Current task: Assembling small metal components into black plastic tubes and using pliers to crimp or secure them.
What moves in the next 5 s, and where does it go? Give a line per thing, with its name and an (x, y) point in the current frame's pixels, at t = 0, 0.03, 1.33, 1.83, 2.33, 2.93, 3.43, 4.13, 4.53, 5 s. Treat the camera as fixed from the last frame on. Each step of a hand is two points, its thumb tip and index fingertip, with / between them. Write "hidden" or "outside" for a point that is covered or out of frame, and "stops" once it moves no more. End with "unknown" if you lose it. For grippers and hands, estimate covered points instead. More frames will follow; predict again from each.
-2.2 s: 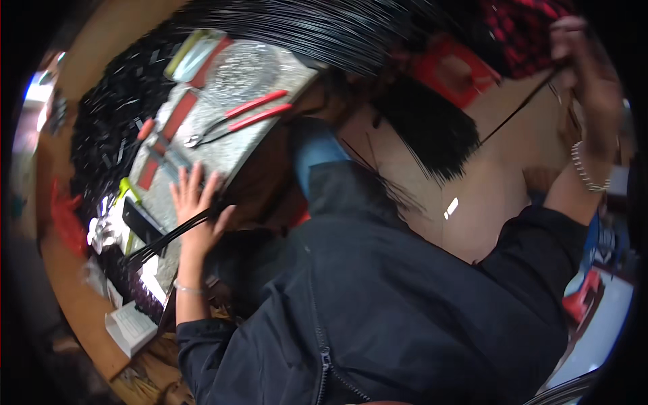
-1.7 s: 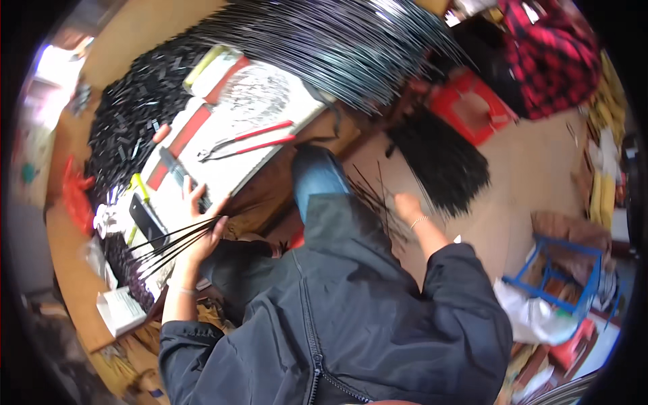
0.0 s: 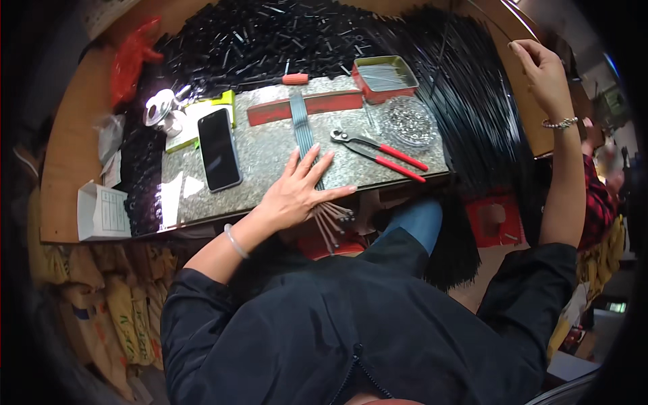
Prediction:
single black umbrella rib: (498, 26) (493, 24) (381, 203) hidden hidden hidden hidden hidden hidden hidden
thin metal wire: hidden hidden hidden hidden hidden (315, 96) (312, 97) (308, 96) (306, 97) (300, 98)
right hand: (515, 45)/(510, 44) (511, 39)/(505, 38) (384, 172)/(384, 166) (378, 84)/(382, 81) (379, 80)/(382, 77) (321, 93)/(323, 91) (318, 93)/(320, 91) (314, 93)/(316, 92) (312, 96)/(312, 94) (308, 97)/(308, 95)

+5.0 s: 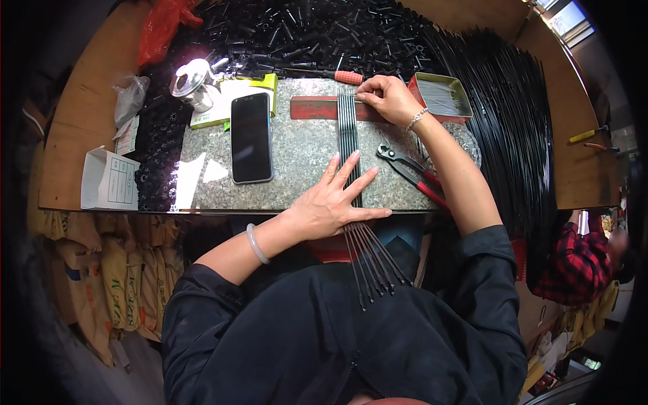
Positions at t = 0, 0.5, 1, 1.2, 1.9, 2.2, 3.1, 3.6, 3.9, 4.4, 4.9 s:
bundle of black umbrella ribs: (353, 199) (354, 196) (356, 197) (356, 197) (355, 198) (355, 198) (355, 199) (354, 199) (353, 196) (355, 191) (370, 231)
thin metal wire: hidden hidden hidden hidden hidden (362, 92) (350, 92) (347, 94) hidden hidden hidden
right hand: (359, 97)/(359, 95) (360, 95)/(362, 92) (425, 78)/(433, 76) (434, 100)/(436, 96) (370, 90)/(372, 90) (366, 91)/(370, 93) (355, 91)/(355, 92) (355, 89)/(348, 87) (386, 65)/(389, 61) (438, 87)/(441, 84) (440, 85)/(442, 83)

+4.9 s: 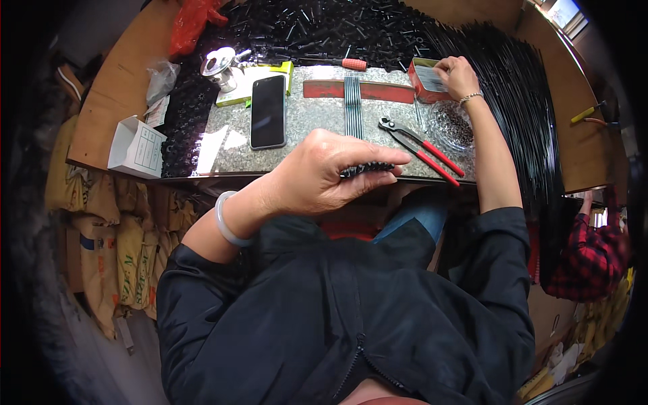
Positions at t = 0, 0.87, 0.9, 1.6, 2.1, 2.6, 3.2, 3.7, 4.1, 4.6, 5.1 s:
bundle of black umbrella ribs: (359, 162) (365, 172) (364, 172) (368, 179) (371, 184) (375, 171) (474, 234) (396, 210) (386, 234) (378, 246) (376, 239)
thin metal wire: hidden (417, 181) (416, 181) (402, 185) (386, 192) (397, 185) hidden hidden hidden hidden hidden
left hand: (384, 185)/(404, 160) (386, 183)/(399, 166) (385, 183)/(399, 166) (390, 197)/(399, 175) (391, 207)/(398, 181) (368, 198)/(396, 158) (396, 213)/(402, 166) (358, 216)/(355, 187) (442, 279)/(435, 204) (416, 262)/(457, 165) (311, 45)/(305, 39)
right hand: (437, 70)/(440, 68) (443, 185)/(441, 177) (442, 185)/(440, 177) (422, 198)/(419, 180) (412, 197)/(405, 184) (398, 218)/(428, 140) (538, 256)/(511, 256) (386, 247)/(414, 220) (356, 212)/(351, 211) (377, 219)/(353, 210) (390, 191)/(367, 206)

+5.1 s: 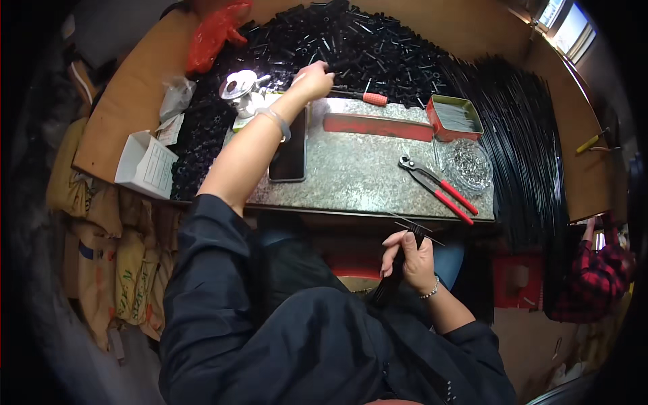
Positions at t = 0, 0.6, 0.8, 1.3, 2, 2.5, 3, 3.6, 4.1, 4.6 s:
bundle of black umbrella ribs: (393, 278) (396, 272) (398, 269) (395, 291) (383, 309) stops
thin metal wire: (419, 234) (428, 227) (430, 225) (429, 239) (408, 252) (405, 249) stops
thin metal wire: (413, 223) (419, 218) (421, 216) (423, 230) (391, 243) (405, 245) (403, 243) stops
thin metal wire: hidden hidden hidden (449, 380) outside outside outside outside outside outside
short black plastic notched tube: hidden hidden hidden hidden (350, 219) (369, 225) (383, 224) (390, 227) stops
long black plastic runner tube: hidden hidden hidden (347, 82) (331, 220) (348, 224) (358, 217) (361, 219) (348, 229) (345, 239)
left hand: (332, 76)/(325, 69) (344, 59)/(343, 45) (369, 70)/(360, 64) (372, 89)/(369, 86) (355, 223)/(368, 223) (371, 228)/(385, 226) (383, 223)/(391, 224) (393, 232)/(393, 231) (379, 231)/(393, 227) (385, 248)/(391, 225)

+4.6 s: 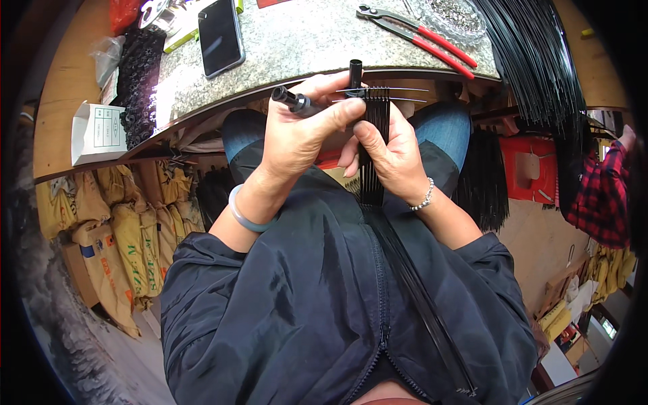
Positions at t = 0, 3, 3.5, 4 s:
thin metal wire: (385, 99) (379, 86) stops
short black plastic notched tube: (355, 79) (361, 99) stops
long black plastic runner tube: (295, 102) (357, 48) stops
left hand: (352, 102)/(357, 75) (350, 37)/(375, 38) (353, 46)/(367, 38) (351, 47)/(377, 56)
right hand: (365, 120)/(349, 111) (380, 97)/(354, 144) stops

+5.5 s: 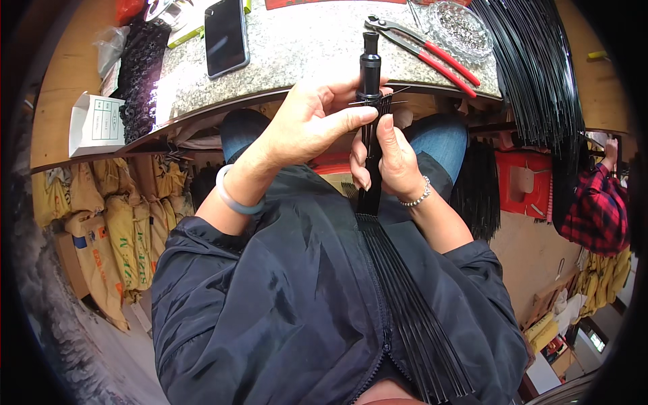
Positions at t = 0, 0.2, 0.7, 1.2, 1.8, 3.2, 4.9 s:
bundle of black umbrella ribs: (369, 202) (370, 204) (373, 208) (369, 82) (346, 100) (335, 99) (332, 93)
thin metal wire: (379, 96) (381, 98) hidden hidden hidden (353, 62) (345, 58)
long black plastic runner tube: (370, 68) (374, 69) (386, 93) (366, 7) (374, 20) (341, 23) (327, 21)
left hand: (371, 115)/(384, 82) (369, 116)/(386, 86) (376, 145)/(395, 115) (335, 47)/(382, 40) (382, 73)/(365, 37) (342, 63)/(340, 41) (343, 62)/(331, 41)
right hand: (391, 113)/(360, 158) (393, 115)/(362, 160) (398, 137)/(365, 175) (391, 70)/(348, 114) (365, 80)/(346, 97) (350, 89)/(349, 81) (348, 85)/(348, 69)

